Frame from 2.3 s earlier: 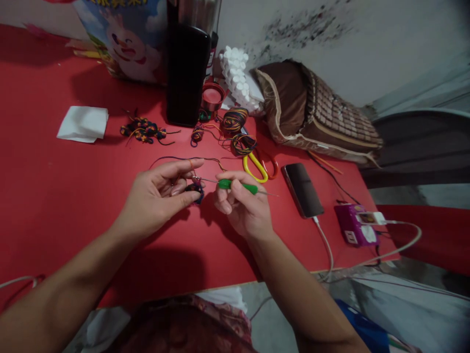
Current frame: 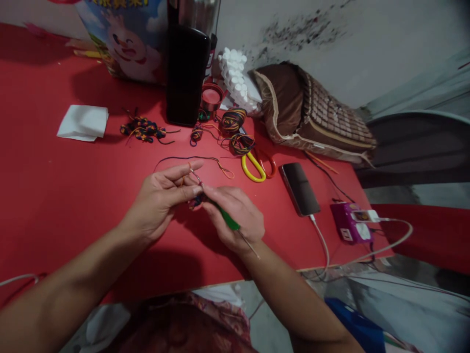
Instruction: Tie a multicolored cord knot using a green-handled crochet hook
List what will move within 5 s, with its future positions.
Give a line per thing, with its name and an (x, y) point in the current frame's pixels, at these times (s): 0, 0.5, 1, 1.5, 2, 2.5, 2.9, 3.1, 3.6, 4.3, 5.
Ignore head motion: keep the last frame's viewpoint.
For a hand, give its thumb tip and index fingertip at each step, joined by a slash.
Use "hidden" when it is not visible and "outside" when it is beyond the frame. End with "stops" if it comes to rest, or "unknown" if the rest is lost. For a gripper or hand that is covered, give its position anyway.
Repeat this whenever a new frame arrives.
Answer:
green-handled crochet hook: (225, 216) (233, 199) (239, 202) (241, 196) (233, 193) (231, 197) (222, 210) (223, 200) (230, 199) (234, 202) (236, 194)
multicolored cord knot piece: (197, 200) (187, 195) (175, 198) (186, 203) (198, 186) (191, 193) (198, 196) (192, 196) (185, 195) (178, 199) (180, 201)
left hand: (210, 188)/(205, 163) (201, 185)/(201, 157) (189, 191)/(199, 166) (199, 197)/(203, 172) (198, 181)/(201, 163) (201, 179)/(197, 158) (209, 185)/(204, 167) (202, 184)/(202, 164) (194, 183)/(197, 161) (189, 191)/(198, 169) (191, 193)/(199, 170)
right hand: (204, 206)/(194, 191) (219, 196)/(213, 179) (225, 199)/(216, 187) (230, 195)/(221, 187) (222, 191)/(217, 181) (219, 194)/(211, 181) (207, 201)/(197, 181) (211, 199)/(204, 179) (217, 197)/(210, 182) (220, 199)/(210, 188) (227, 192)/(219, 184)

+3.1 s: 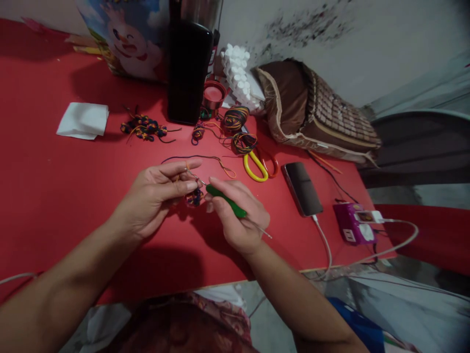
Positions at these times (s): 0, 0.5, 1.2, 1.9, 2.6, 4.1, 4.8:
green-handled crochet hook: (226, 201) (233, 199) (237, 203) (239, 195) (231, 186) (249, 188) (252, 188)
multicolored cord knot piece: (194, 196) (187, 195) (180, 199) (181, 201) (188, 203) (190, 193) (189, 191)
left hand: (204, 184)/(204, 163) (196, 183)/(199, 161) (191, 191)/(200, 169) (193, 193)/(201, 170) (202, 192)/(202, 169) (203, 175)/(195, 176) (199, 173)/(194, 174)
right hand: (213, 199)/(207, 179) (219, 197)/(213, 182) (222, 199)/(213, 189) (229, 193)/(221, 184) (229, 182)/(219, 176) (239, 179)/(228, 177) (242, 179)/(232, 180)

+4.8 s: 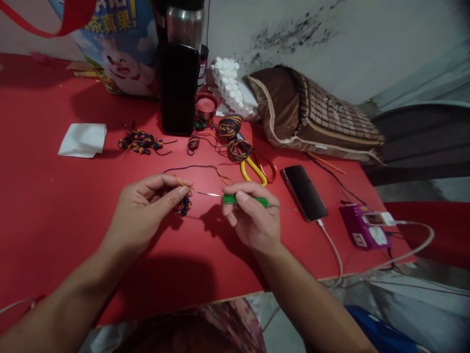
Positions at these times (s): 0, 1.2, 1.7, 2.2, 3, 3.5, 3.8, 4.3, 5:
green-handled crochet hook: (245, 200) (241, 201) (232, 203) (232, 201) (214, 210) (217, 203) (223, 204) (233, 208) (228, 199)
multicolored cord knot piece: (184, 205) (188, 210) (189, 212) (188, 211) (189, 205) (182, 207) (175, 208) (165, 216) (187, 207)
left hand: (193, 187)/(188, 187) (195, 190)/(192, 192) (201, 193)/(196, 192) (198, 193)/(192, 172) (196, 192)/(190, 166) (190, 189)/(185, 165) (185, 191)/(186, 165) (176, 199)/(189, 176) (194, 195)/(192, 172)
right hand: (235, 191)/(225, 192) (230, 192)/(223, 191) (221, 198)/(214, 190) (215, 191)/(206, 185) (200, 209)/(189, 188) (208, 199)/(194, 184) (212, 199)/(198, 186) (220, 203)/(207, 194) (221, 194)/(208, 184)

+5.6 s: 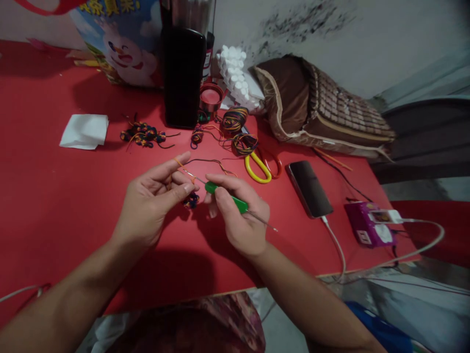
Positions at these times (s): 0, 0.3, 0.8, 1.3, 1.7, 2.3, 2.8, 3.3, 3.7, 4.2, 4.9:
green-handled crochet hook: (227, 197) (221, 209) (233, 205) (233, 196) (229, 197) (219, 207) (228, 204) (237, 206) (240, 201) (235, 196) (220, 205)
multicolored cord knot piece: (192, 199) (194, 199) (170, 206) (186, 209) (192, 188) (194, 201) (181, 203) (171, 215) (173, 213) (191, 188) (191, 199)
left hand: (200, 183)/(193, 154) (203, 187)/(198, 161) (181, 188)/(192, 161) (199, 194)/(201, 165) (197, 183)/(196, 165) (202, 185)/(197, 165) (187, 187)/(193, 159) (176, 196)/(197, 174) (185, 199)/(198, 174) (194, 186)/(200, 165) (207, 185)/(195, 162)
right hand: (216, 190)/(204, 178) (206, 207)/(194, 185) (220, 200)/(205, 188) (225, 192)/(211, 182) (220, 193)/(208, 180) (205, 203)/(194, 184) (215, 201)/(202, 187) (221, 203)/(206, 194) (230, 198)/(215, 190) (226, 189)/(214, 179) (208, 199)/(195, 183)

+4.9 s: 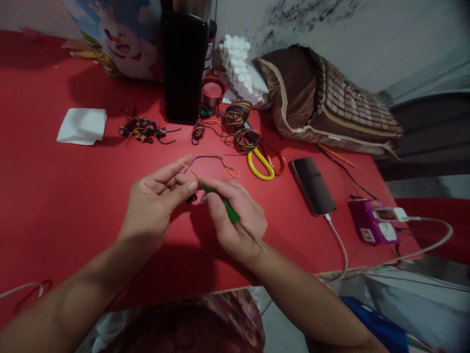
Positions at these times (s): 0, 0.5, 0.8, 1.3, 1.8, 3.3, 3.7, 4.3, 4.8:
green-handled crochet hook: (222, 203) (231, 203) (234, 205) (239, 206) (233, 197) (227, 203) (230, 206) (233, 208) (227, 205)
multicolored cord knot piece: (192, 196) (180, 196) (174, 197) (177, 204) (185, 200) (180, 196) (175, 200) (176, 204) (179, 203)
left hand: (208, 182)/(196, 158) (197, 181)/(195, 155) (189, 180)/(191, 155) (183, 190)/(198, 168) (202, 188)/(200, 159) (192, 182)/(192, 154) (184, 182)/(191, 160) (180, 188)/(192, 169) (193, 189)/(198, 165)
right hand: (210, 197)/(197, 180) (216, 201)/(201, 186) (218, 199)/(203, 186) (221, 201)/(205, 193) (224, 190)/(211, 181) (212, 199)/(197, 183) (213, 202)/(198, 191) (215, 203)/(200, 196) (211, 200)/(196, 192)

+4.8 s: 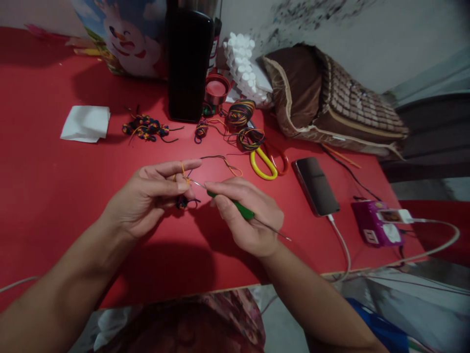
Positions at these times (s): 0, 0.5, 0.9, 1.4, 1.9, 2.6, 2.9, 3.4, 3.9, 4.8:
green-handled crochet hook: (231, 204) (235, 204) (238, 206) (243, 191) (247, 188) (229, 206) (230, 217) (237, 209) (240, 211) (242, 195)
multicolored cord knot piece: (182, 201) (181, 199) (180, 202) (188, 200) (193, 191) (196, 197) (196, 201) (181, 198) (177, 202) (190, 185)
left hand: (196, 187)/(202, 164) (188, 183)/(198, 160) (179, 187)/(197, 166) (205, 188)/(204, 159) (201, 179)/(202, 157) (210, 182)/(200, 153) (207, 184)/(203, 153) (193, 182)/(195, 151) (187, 188)/(197, 160) (202, 180)/(199, 154)
right hand: (215, 198)/(200, 190) (219, 197)/(203, 186) (221, 200)/(206, 191) (234, 185)/(221, 178) (239, 180)/(225, 177) (214, 197)/(200, 181) (208, 209)/(195, 185) (220, 204)/(200, 188) (221, 204)/(204, 194) (231, 189)/(218, 181)

